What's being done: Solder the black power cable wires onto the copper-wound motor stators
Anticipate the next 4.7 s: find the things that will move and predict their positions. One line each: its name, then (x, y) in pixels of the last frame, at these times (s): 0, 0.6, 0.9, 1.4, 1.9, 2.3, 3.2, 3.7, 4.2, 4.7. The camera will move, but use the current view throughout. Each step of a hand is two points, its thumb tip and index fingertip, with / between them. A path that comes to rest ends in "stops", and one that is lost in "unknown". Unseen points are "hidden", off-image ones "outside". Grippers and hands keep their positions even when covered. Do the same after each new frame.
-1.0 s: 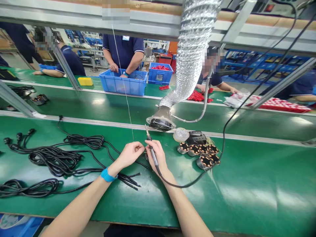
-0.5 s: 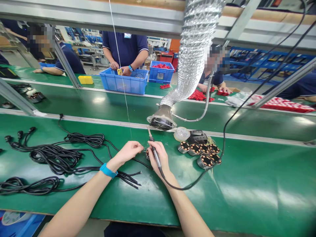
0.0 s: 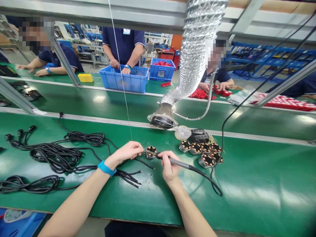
soldering iron: (173, 161) (172, 160) (173, 160) (174, 160) (164, 157) (153, 154) (153, 156) (157, 153) stops
right hand: (164, 154)/(159, 157) (163, 153)/(157, 156) (164, 153)/(158, 156) (166, 152)/(160, 155) (159, 150)/(155, 147) (149, 151)/(146, 143) (150, 154)/(146, 146) (151, 154)/(151, 145) stops

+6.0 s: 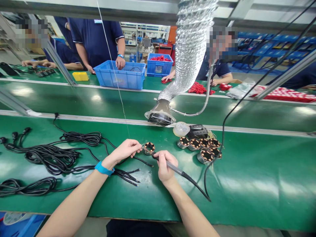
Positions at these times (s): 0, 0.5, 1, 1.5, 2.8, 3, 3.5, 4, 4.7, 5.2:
soldering iron: (168, 164) (171, 163) (170, 164) (170, 163) (171, 163) (171, 163) (171, 163) (177, 165) (214, 173) (201, 176)
copper-wound motor stator: (149, 148) (149, 148) (149, 148) (149, 148) (149, 148) (149, 148) (149, 148) (150, 149) (144, 126) (144, 126)
copper-wound motor stator: (206, 155) (206, 155) (206, 155) (206, 155) (206, 155) (206, 155) (206, 155) (206, 155) (207, 155) (198, 162)
solder wire: (118, 86) (118, 86) (118, 86) (118, 87) (116, 84) (116, 85) (116, 84) (117, 76) (106, 89) (115, 79)
left hand: (144, 145)/(141, 152) (144, 145)/(140, 151) (144, 145)/(140, 152) (144, 145)/(140, 152) (143, 150)/(140, 150) (142, 146)/(139, 149) (145, 147)/(143, 148) (146, 143)/(143, 144) (129, 117)/(131, 122) (149, 153)/(150, 156)
right hand: (161, 153)/(154, 158) (164, 152)/(157, 156) (164, 152)/(156, 156) (163, 152)/(156, 156) (165, 150)/(158, 153) (165, 150)/(158, 153) (165, 150)/(158, 152) (173, 154)/(166, 154) (210, 165)/(211, 154) (198, 166)/(199, 155)

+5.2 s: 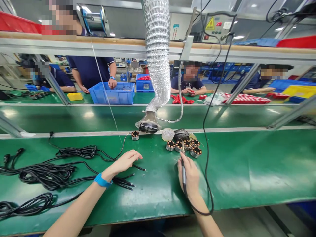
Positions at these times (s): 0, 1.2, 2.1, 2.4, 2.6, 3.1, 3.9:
soldering iron: (183, 170) (148, 156) (151, 157) (151, 157) (150, 157) (151, 157) (154, 155)
copper-wound motor stator: (182, 160) (143, 156) (145, 156) (144, 156) (144, 156) (145, 156) (147, 154)
solder wire: (108, 100) (108, 100) (108, 100) (110, 98) (113, 98) (112, 100) (119, 101)
left hand: (140, 156)/(141, 160) (139, 148)/(138, 155) (139, 153)/(139, 157) (141, 150)/(140, 155) (142, 149)/(142, 153) (143, 152)/(142, 156) (140, 160)/(139, 161)
right hand: (180, 162)/(180, 152) (142, 159)/(141, 152) (145, 161)/(144, 152) (145, 161)/(143, 153) (145, 160)/(143, 153) (145, 160)/(143, 152) (147, 158)/(148, 149)

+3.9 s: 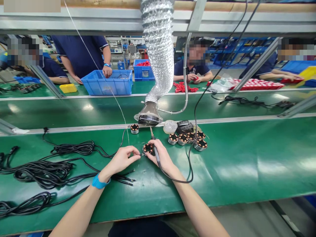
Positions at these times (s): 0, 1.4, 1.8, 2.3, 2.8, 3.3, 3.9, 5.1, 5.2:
soldering iron: (156, 150) (144, 153) (147, 150) (148, 150) (157, 155) (155, 153) (159, 151) (143, 147) (142, 147)
copper-wound motor stator: (149, 149) (139, 151) (140, 152) (140, 151) (140, 151) (140, 151) (140, 151) (138, 151) (136, 151)
solder wire: (112, 91) (105, 90) (101, 91) stops
left hand: (140, 157)/(140, 157) (137, 155)/(138, 156) (136, 151)/(136, 155) (133, 149)/(134, 151) (134, 147)/(134, 150) (134, 147)/(133, 150) (133, 147)/(133, 150) (134, 147)/(136, 150) (134, 147)/(136, 150)
right hand: (148, 153)/(149, 144) (138, 151)/(134, 147) (139, 150)/(139, 143) (141, 147)/(140, 141) (149, 149)/(143, 151) (148, 148)/(142, 150) (152, 144)/(146, 146) (137, 146)/(134, 137) (137, 145)/(133, 138)

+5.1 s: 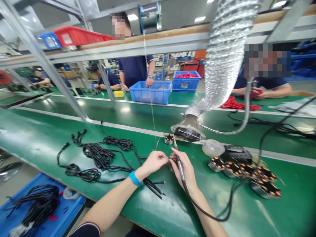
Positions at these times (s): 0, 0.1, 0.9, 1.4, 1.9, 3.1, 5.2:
soldering iron: (179, 163) (178, 163) (180, 163) (202, 176) (199, 174) (192, 172) (186, 179)
copper-wound motor stator: (172, 165) (171, 165) (172, 165) (175, 166) (175, 166) (177, 167) (179, 171)
right hand: (173, 159)/(171, 149) (172, 159)/(170, 150) (175, 160)/(174, 152) (193, 166)/(184, 168) (190, 165)/(182, 167) (183, 162)/(179, 156) (173, 174)/(179, 161)

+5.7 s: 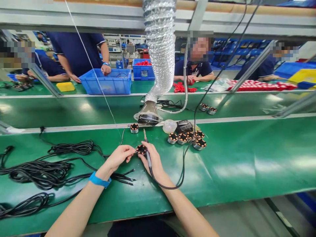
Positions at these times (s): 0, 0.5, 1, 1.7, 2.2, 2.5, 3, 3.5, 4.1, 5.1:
soldering iron: (148, 153) (161, 163) (160, 161) (160, 161) (163, 160) (159, 161) (161, 161) (161, 161) (147, 154) (148, 158)
right hand: (141, 154)/(141, 142) (153, 156)/(147, 157) (153, 154)/(147, 156) (152, 155)/(146, 156) (155, 153)/(149, 154) (151, 155)/(146, 157) (154, 155)/(148, 155) (154, 154)/(148, 154) (139, 155)/(141, 141) (139, 162)/(142, 145)

